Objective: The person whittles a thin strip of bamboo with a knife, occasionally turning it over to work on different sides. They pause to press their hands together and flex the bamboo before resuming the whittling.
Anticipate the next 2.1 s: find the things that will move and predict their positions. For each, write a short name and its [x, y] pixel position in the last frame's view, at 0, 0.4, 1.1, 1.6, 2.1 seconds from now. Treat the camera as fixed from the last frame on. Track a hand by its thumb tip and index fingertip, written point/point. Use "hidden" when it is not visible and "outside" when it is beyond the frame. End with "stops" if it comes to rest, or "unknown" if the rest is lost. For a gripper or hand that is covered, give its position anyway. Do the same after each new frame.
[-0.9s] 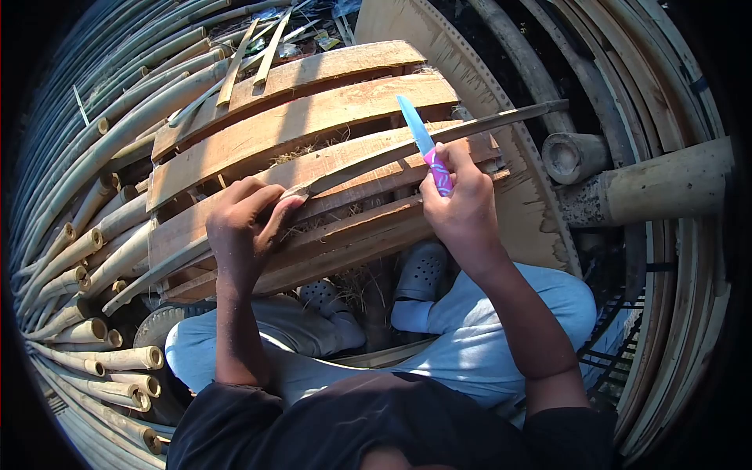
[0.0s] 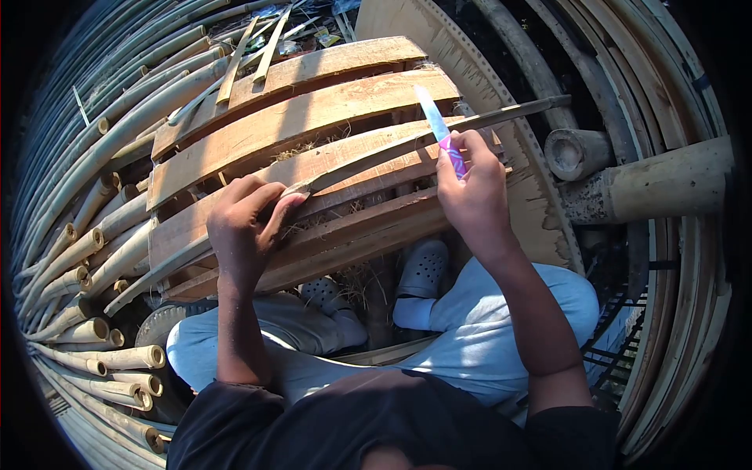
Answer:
knife with pink-purple handle and blue blade: [441, 132] [461, 123] [414, 143] [444, 126] [368, 174]
right hand: [449, 150]/[453, 146] [440, 152]/[447, 144] [419, 167]/[426, 165] [424, 158]/[431, 153] [384, 194]/[390, 180]

